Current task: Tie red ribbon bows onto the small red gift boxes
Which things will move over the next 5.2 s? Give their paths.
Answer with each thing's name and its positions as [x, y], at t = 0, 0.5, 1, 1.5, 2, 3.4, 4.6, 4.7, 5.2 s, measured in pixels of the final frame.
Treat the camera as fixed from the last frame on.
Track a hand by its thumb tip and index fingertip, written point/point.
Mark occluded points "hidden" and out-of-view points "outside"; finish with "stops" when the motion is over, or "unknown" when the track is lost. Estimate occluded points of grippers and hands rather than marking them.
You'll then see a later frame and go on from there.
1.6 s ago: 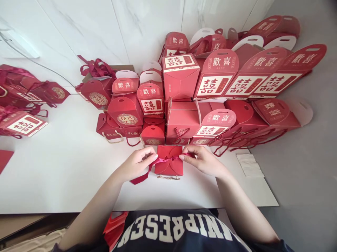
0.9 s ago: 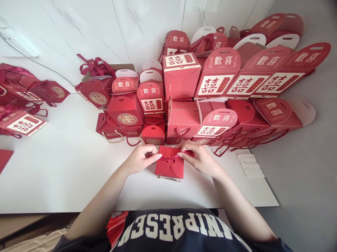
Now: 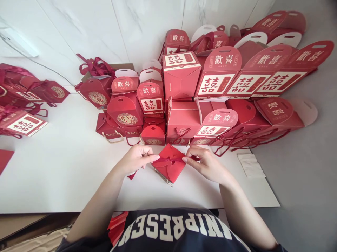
left hand: [159, 156]/[147, 162] [160, 162]/[151, 168] [154, 161]/[151, 168] [160, 179]/[163, 181] [172, 162]/[173, 161] [172, 159]/[164, 156] [166, 162]/[170, 165] [167, 161]/[170, 165] [167, 163]/[167, 169]
right hand: [185, 157]/[192, 164] [185, 158]/[190, 169] [184, 158]/[192, 166] [183, 157]/[191, 164] [188, 159]/[191, 168] [179, 154]/[177, 156] [178, 162]/[175, 164] [178, 163]/[175, 164] [174, 162]/[173, 161]

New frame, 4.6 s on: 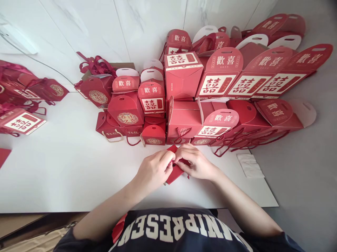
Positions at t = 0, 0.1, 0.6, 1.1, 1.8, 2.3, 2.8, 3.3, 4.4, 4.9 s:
left hand: [167, 162]/[171, 165] [167, 161]/[171, 165] [167, 163]/[168, 169] [166, 161]/[169, 166] [166, 161]/[169, 165] [167, 161]/[169, 165] [157, 161]/[158, 166] [163, 164]/[161, 166] [158, 168]/[168, 173] [158, 155]/[161, 150]
right hand: [178, 162]/[176, 164] [178, 163]/[176, 164] [175, 162]/[173, 161] [177, 158]/[171, 158] [176, 160]/[172, 159] [171, 161]/[173, 163] [172, 162]/[174, 164] [174, 161]/[175, 163] [179, 158]/[178, 156] [177, 163]/[179, 163]

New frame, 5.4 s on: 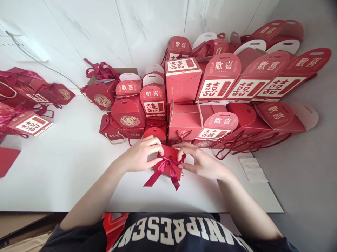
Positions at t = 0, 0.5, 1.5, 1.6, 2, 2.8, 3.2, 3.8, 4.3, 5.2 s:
left hand: [160, 157]/[161, 157] [158, 159]/[158, 160] [162, 163]/[157, 163] [165, 163]/[156, 162] [162, 171]/[154, 166] [165, 169]/[154, 163] [164, 167]/[154, 163] [167, 159]/[162, 163] [164, 156]/[162, 161] [162, 163]/[168, 162]
right hand: [179, 166]/[181, 165] [179, 167]/[179, 166] [176, 165]/[178, 166] [175, 165]/[178, 167] [172, 164]/[176, 168] [175, 160]/[179, 165] [177, 159]/[180, 165] [170, 161]/[170, 162] [172, 162]/[171, 162] [177, 158]/[182, 160]

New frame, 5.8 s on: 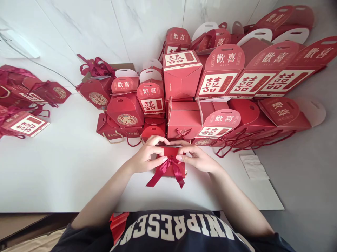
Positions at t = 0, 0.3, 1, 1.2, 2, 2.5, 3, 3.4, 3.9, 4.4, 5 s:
left hand: [165, 157]/[160, 163] [165, 157]/[159, 164] [168, 154]/[158, 165] [170, 158]/[159, 165] [169, 168]/[160, 163] [167, 168]/[158, 161] [160, 153]/[155, 161] [160, 155]/[155, 161] [160, 157]/[154, 162] [160, 154]/[155, 159] [161, 165]/[155, 163]
right hand: [176, 157]/[179, 164] [177, 163]/[180, 159] [179, 160]/[180, 168] [180, 162]/[187, 169] [177, 161]/[183, 166] [177, 159]/[182, 165] [177, 155]/[175, 158] [166, 162]/[166, 163] [163, 165]/[162, 162] [165, 159]/[166, 161] [176, 158]/[179, 157]

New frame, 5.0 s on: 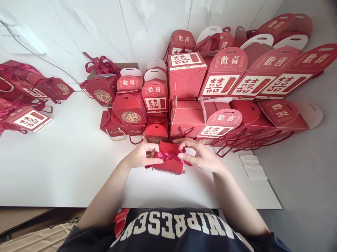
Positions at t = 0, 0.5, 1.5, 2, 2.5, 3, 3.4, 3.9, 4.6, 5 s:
left hand: [164, 162]/[157, 159] [164, 162]/[158, 158] [166, 161]/[164, 158] [161, 150]/[154, 158] [166, 152]/[154, 155] [165, 162]/[162, 148] [153, 161]/[145, 173] [157, 161]/[153, 168] [159, 152]/[161, 141] [167, 151]/[156, 153]
right hand: [179, 154]/[182, 154] [178, 155]/[180, 162] [181, 151]/[186, 160] [190, 150]/[192, 159] [186, 161]/[187, 170] [198, 167]/[193, 165] [178, 152]/[181, 156] [181, 151]/[187, 159] [178, 149]/[184, 155] [179, 149]/[188, 157]

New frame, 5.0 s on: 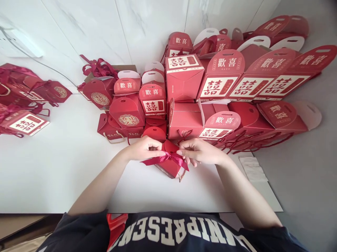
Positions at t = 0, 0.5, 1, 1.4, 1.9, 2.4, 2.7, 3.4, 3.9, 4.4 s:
small red gift box with ribbon bow: [170, 160] [169, 159] [173, 158] [172, 158] [172, 159] [171, 159] [172, 160] [172, 161] [155, 185] [63, 156]
left hand: [166, 154]/[154, 156] [164, 153]/[151, 156] [165, 154]/[155, 158] [165, 150]/[154, 156] [168, 161]/[160, 154] [157, 162]/[155, 174] [160, 161]/[159, 168] [150, 157]/[147, 158] [159, 208]/[153, 158] [72, 155]/[41, 142]
right hand: [177, 152]/[187, 160] [179, 152]/[188, 160] [194, 149]/[190, 145] [187, 161]/[191, 169] [195, 165]/[195, 170] [184, 149]/[180, 145] [181, 151]/[185, 159] [190, 148]/[186, 148] [188, 164]/[183, 167] [184, 165]/[183, 168]

